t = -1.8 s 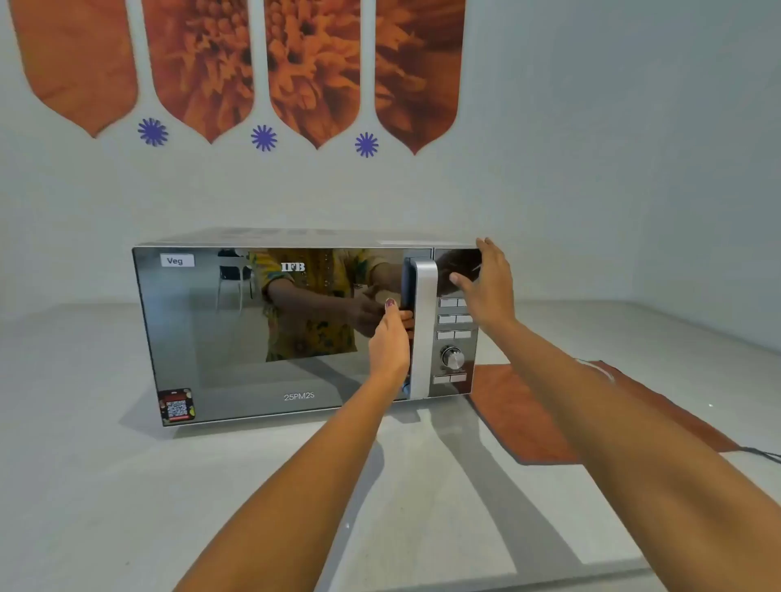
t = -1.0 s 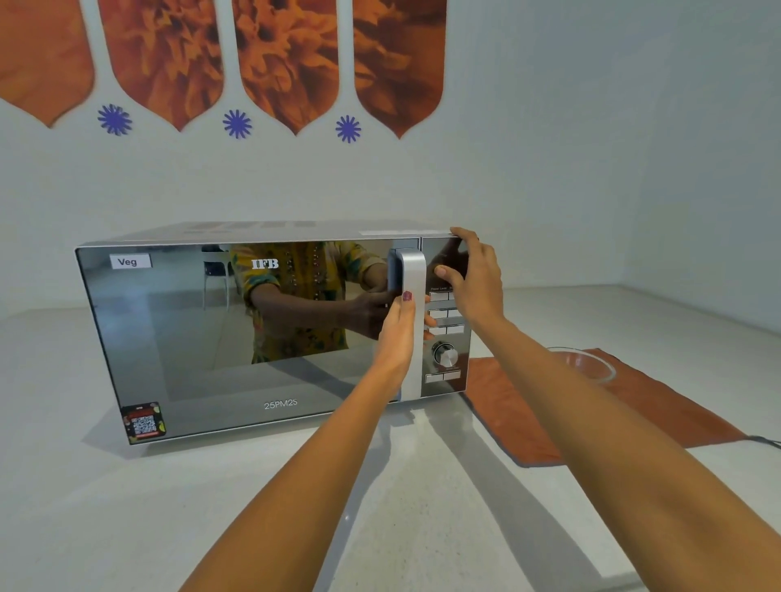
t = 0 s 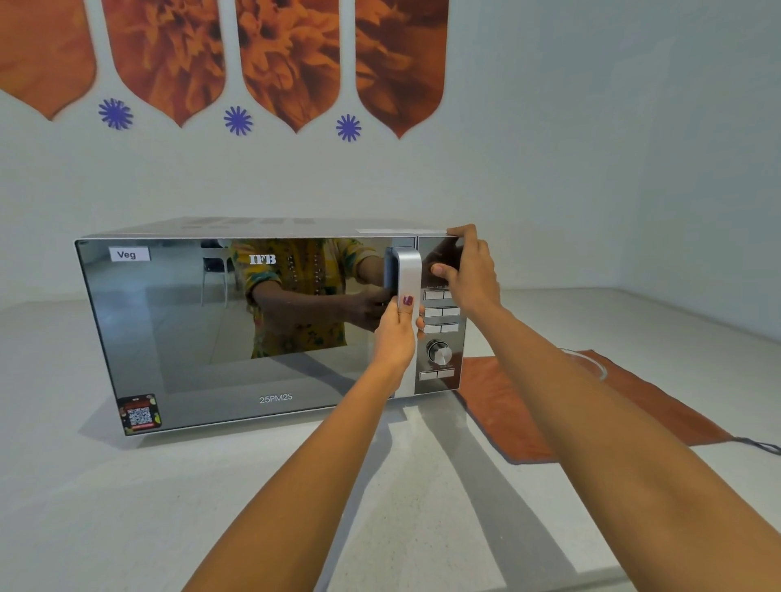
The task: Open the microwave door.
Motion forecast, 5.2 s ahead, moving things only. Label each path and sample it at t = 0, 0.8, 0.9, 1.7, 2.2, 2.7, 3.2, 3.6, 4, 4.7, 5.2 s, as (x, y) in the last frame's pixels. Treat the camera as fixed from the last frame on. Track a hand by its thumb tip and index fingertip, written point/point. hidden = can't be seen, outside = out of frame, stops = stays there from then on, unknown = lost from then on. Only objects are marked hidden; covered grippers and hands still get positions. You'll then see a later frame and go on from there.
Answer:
mirrored microwave door: (256, 328) (256, 328) (256, 328) (255, 352) (223, 385) (70, 467) outside outside outside outside outside
left hand: (412, 294)/(417, 301) (411, 294)/(413, 300) (410, 294)/(412, 300) (412, 335)/(434, 352) (403, 383)/(342, 329) (253, 420)/(188, 332) unknown
right hand: (438, 267)/(452, 234) (438, 267)/(452, 234) (438, 267)/(453, 235) (441, 278)/(462, 242) (430, 271)/(394, 257) (282, 311)/(234, 313) outside outside outside (28, 414)/(10, 358) (444, 395)/(441, 367)

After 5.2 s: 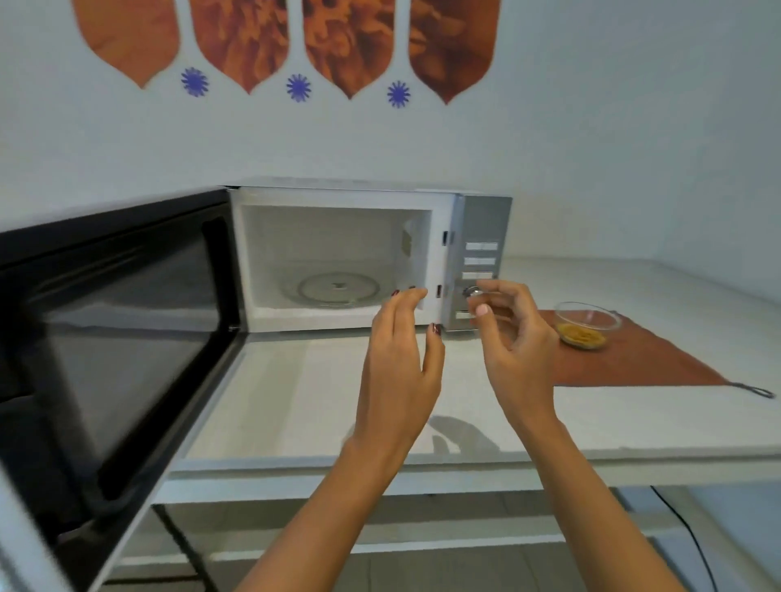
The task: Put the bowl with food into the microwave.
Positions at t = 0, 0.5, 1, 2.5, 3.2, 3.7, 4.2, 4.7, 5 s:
glass bowl of yellow food: (585, 326) (585, 326) (588, 322) (566, 322) (434, 308) (362, 280) (342, 259) (336, 263) (335, 267)
left hand: (432, 322)/(428, 284) (530, 330)/(507, 300) (584, 342)/(565, 302) (568, 339)/(538, 295) (435, 322)/(407, 278) (361, 287)/(335, 262) (340, 270)/(323, 248) (332, 270)/(318, 253) (332, 272)/(314, 255)
right hand: (483, 303)/(482, 284) (589, 325)/(600, 303) (596, 333)/(620, 303) (573, 341)/(589, 302) (440, 325)/(455, 297) (364, 287)/(383, 273) (343, 264)/(359, 248) (337, 265)/(349, 252) (337, 267)/(349, 256)

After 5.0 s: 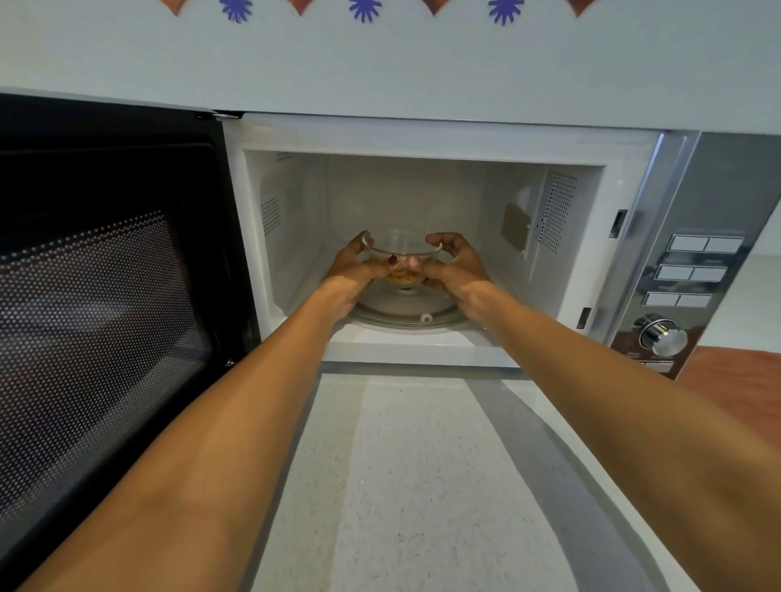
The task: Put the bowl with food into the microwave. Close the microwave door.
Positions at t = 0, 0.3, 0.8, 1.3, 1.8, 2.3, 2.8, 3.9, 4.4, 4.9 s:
mirrored microwave door: (98, 323) (98, 323) (98, 323) (98, 323) (98, 323) (98, 323) (98, 323) (98, 323) (144, 384) (276, 368)
left hand: (396, 266)/(372, 238) (398, 268)/(368, 238) (400, 266)/(367, 240) (364, 230)/(373, 246) (353, 225)/(371, 244) (348, 225)/(359, 245) (366, 223)/(381, 223) unknown
right hand: (406, 261)/(424, 242) (406, 264)/(426, 242) (406, 267)/(427, 241) (453, 221)/(443, 251) (459, 218)/(443, 251) (467, 218)/(458, 242) (459, 225)/(448, 226) unknown

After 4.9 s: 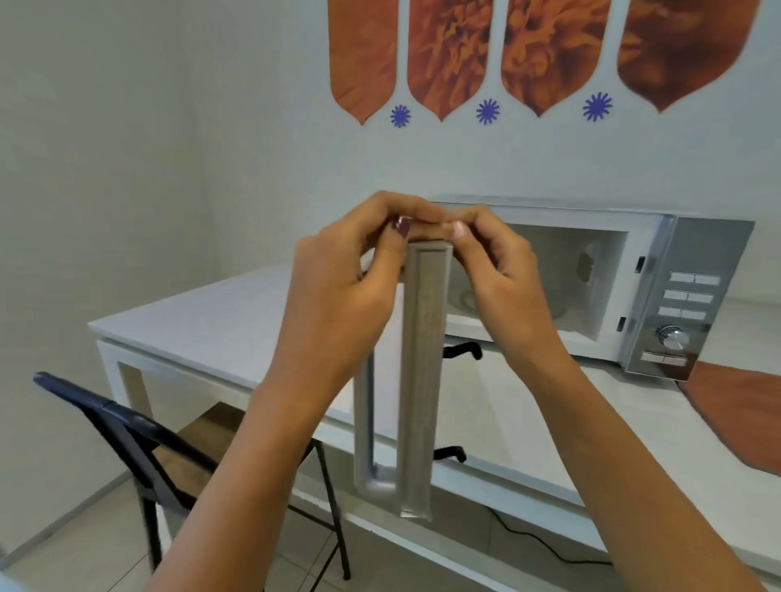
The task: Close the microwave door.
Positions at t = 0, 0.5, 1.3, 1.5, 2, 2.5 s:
mirrored microwave door: (417, 336) (463, 323) (489, 302) (487, 297) (481, 294) (478, 293)
left hand: (396, 218)/(432, 208) (536, 299)/(539, 242) (596, 287)/(599, 244) (598, 288)/(594, 246) stops
right hand: (452, 223)/(425, 228) (651, 251)/(631, 235) (651, 288)/(686, 271) (638, 285)/(699, 242) (628, 282)/(676, 238) (627, 275)/(671, 233)

